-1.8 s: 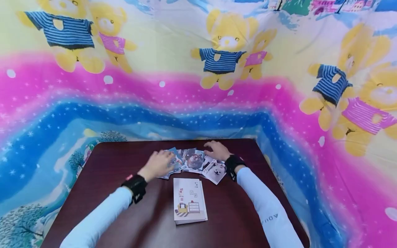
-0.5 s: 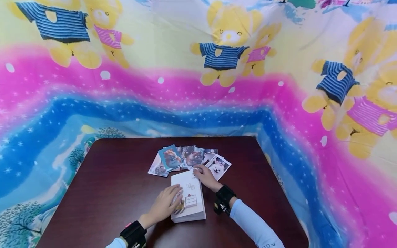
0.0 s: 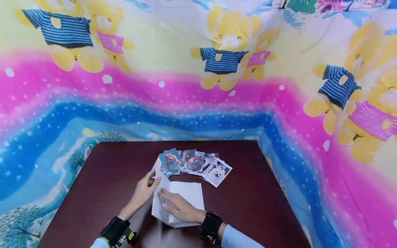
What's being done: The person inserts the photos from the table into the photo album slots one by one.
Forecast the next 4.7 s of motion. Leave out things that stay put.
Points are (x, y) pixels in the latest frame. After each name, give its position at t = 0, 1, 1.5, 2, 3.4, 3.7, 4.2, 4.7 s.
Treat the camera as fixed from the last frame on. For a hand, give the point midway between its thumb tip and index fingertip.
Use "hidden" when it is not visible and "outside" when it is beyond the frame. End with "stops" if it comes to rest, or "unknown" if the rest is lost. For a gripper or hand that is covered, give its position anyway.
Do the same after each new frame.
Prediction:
white photo album: (179, 202) (171, 204) stops
teal hamster photo: (171, 161) (171, 161) (171, 161) (172, 161) (170, 162) (176, 166) (183, 180) (184, 197)
left hand: (157, 174) (155, 183) (171, 171) (172, 173) (161, 169) (166, 172) (171, 184) (175, 187)
right hand: (162, 198) (184, 205) (184, 206) (184, 206) (186, 200) (190, 181) (191, 185) (192, 196)

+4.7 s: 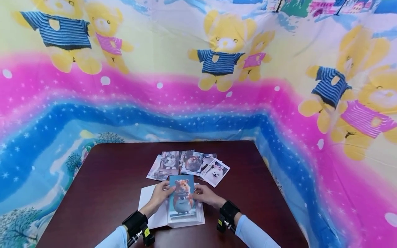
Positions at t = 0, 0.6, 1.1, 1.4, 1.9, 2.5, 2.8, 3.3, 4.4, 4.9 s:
teal hamster photo: (182, 196) (190, 169) (183, 165) (182, 162) (183, 167) (182, 171) (182, 174) (181, 177) (181, 194) (182, 200)
left hand: (174, 187) (174, 190) (182, 198) (182, 198) (182, 197) (183, 196) (184, 196) (188, 210) stops
right hand: (191, 195) (201, 169) (193, 166) (191, 162) (194, 168) (189, 165) (187, 159) (188, 162) (185, 176) (186, 182)

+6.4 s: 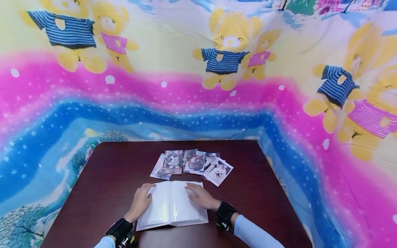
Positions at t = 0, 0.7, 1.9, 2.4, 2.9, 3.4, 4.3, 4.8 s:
gray and white kitten photo: (173, 162) (173, 162) (173, 162) (175, 161) (171, 158) (181, 171) (188, 188) (189, 168)
left hand: (153, 190) (164, 173) (164, 172) (167, 171) (163, 167) (171, 181) (174, 188) (185, 199)
right hand: (187, 193) (194, 198) (194, 199) (194, 199) (193, 192) (189, 176) (194, 178) (200, 163)

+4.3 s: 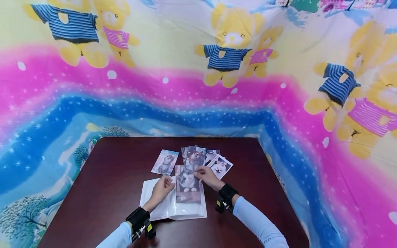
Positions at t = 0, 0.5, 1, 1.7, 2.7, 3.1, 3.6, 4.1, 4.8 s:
gray and white kitten photo: (188, 184) (189, 164) (186, 158) (187, 162) (187, 160) (187, 161) (186, 164) (186, 166) (184, 180)
left hand: (174, 184) (185, 194) (187, 194) (186, 194) (187, 192) (187, 192) (185, 191) (186, 191) (189, 206)
right hand: (194, 174) (200, 160) (197, 157) (197, 159) (193, 150) (194, 152) (196, 157) (190, 157) (187, 163)

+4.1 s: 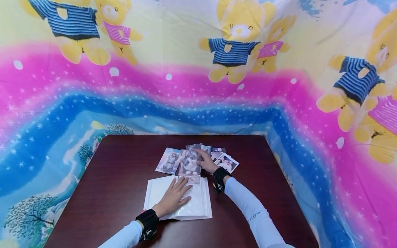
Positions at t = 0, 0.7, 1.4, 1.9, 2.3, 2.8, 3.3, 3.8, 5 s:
gray and white kitten photo: (190, 166) (189, 180) (188, 192) (188, 194) (188, 194) hidden hidden hidden hidden
left hand: (191, 192) (194, 208) (194, 210) (194, 209) (194, 207) (169, 172) (159, 187) (164, 175) (161, 166)
right hand: (195, 156) (192, 163) (188, 174) (188, 177) (189, 175) (173, 183) (189, 188) (198, 192) (198, 193)

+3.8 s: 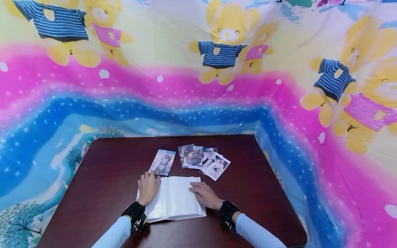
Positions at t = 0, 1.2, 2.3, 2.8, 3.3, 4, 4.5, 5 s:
pastel kitten photo: (162, 163) (162, 162) (175, 168) (178, 177) (183, 168) (181, 158) (180, 159) (182, 161)
left hand: (157, 176) (153, 167) (166, 177) (168, 177) (171, 182) (181, 191) stops
right hand: (191, 192) (191, 192) (182, 175) (186, 175) (193, 163) (192, 158) (190, 159) (194, 159)

